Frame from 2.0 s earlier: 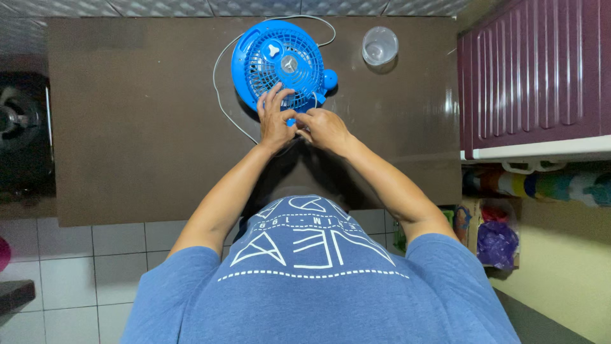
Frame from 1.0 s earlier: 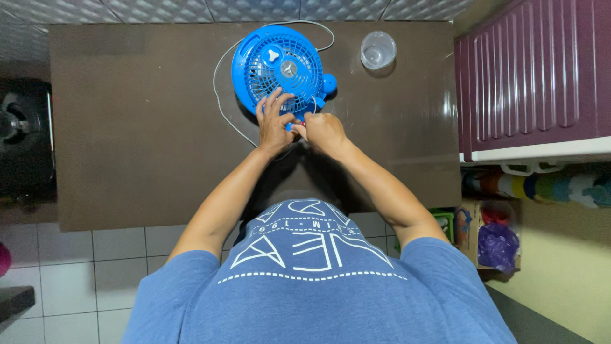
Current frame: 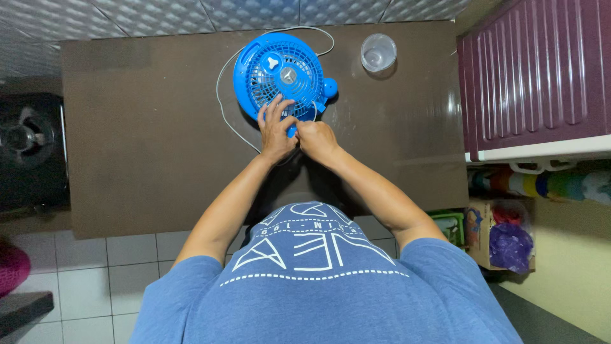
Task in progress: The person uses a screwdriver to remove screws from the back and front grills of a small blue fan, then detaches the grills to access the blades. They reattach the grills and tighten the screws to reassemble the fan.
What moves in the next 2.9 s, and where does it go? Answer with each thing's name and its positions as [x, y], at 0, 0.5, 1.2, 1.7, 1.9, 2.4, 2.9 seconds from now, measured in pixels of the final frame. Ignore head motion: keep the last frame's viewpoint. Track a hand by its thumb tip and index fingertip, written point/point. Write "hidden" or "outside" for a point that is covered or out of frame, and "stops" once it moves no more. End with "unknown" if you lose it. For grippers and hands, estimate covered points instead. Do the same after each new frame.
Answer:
small red-handled screwdriver: hidden hidden [353, 90] [341, 87] [337, 87] hidden hidden
left hand: [300, 132]/[296, 128] [298, 133]/[297, 129] [296, 114]/[278, 75] [294, 106]/[274, 68] stops
right hand: [297, 133]/[301, 132] [301, 138]/[301, 135] [355, 89]/[357, 84] [343, 86]/[346, 83] [336, 86]/[342, 85] [332, 86]/[335, 87] [337, 92]/[336, 89]

